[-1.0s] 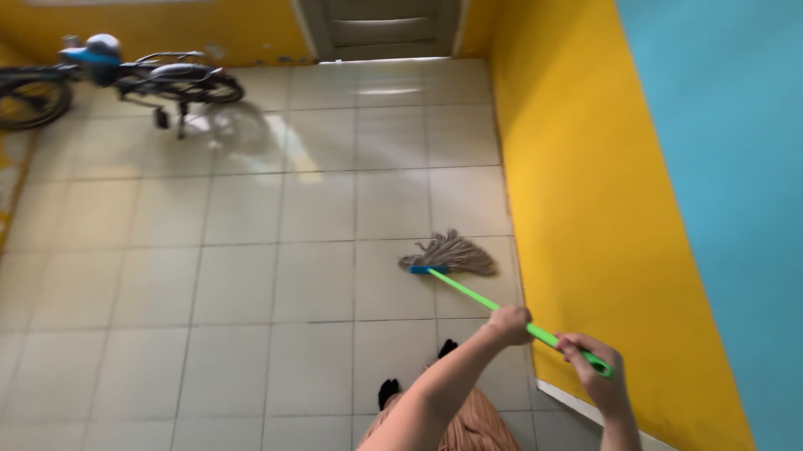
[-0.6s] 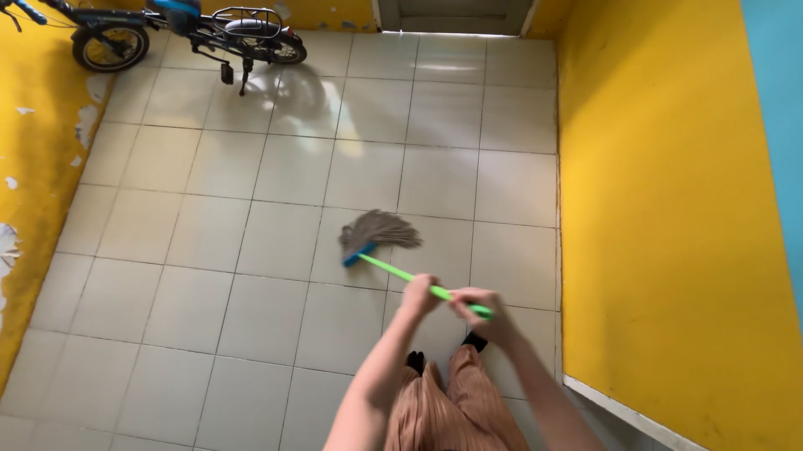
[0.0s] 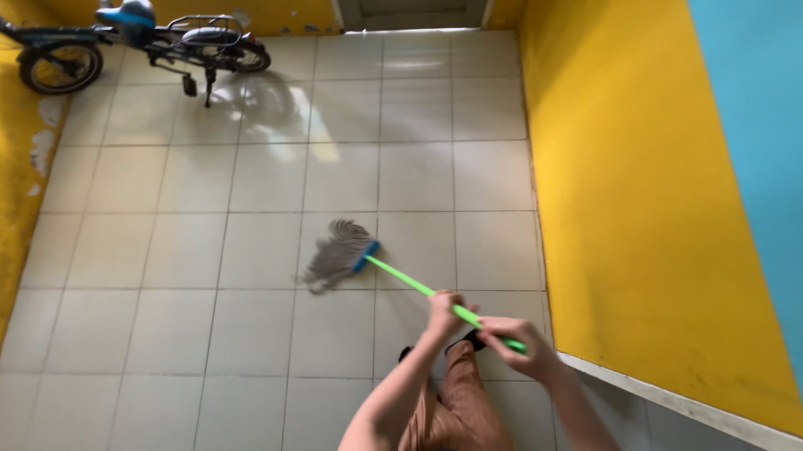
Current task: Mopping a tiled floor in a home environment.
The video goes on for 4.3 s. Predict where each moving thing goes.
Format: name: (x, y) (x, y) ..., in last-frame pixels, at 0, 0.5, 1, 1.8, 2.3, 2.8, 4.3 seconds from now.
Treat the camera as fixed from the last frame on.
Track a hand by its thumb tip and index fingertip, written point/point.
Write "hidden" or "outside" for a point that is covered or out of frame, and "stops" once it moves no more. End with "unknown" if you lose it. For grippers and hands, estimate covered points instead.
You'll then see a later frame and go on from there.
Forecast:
string mop with green handle: (404, 277) (580, 320) (492, 313) (350, 341) (531, 363) (563, 386) (565, 435)
left hand: (476, 310)/(461, 311) (611, 375)/(599, 368) (551, 349)/(543, 345) (421, 353)/(408, 354) (599, 411)/(572, 403) (616, 433)/(606, 422) outside
right hand: (485, 338)/(481, 333) (615, 390)/(621, 382) (589, 365)/(582, 368) (425, 402)/(427, 400) outside outside outside

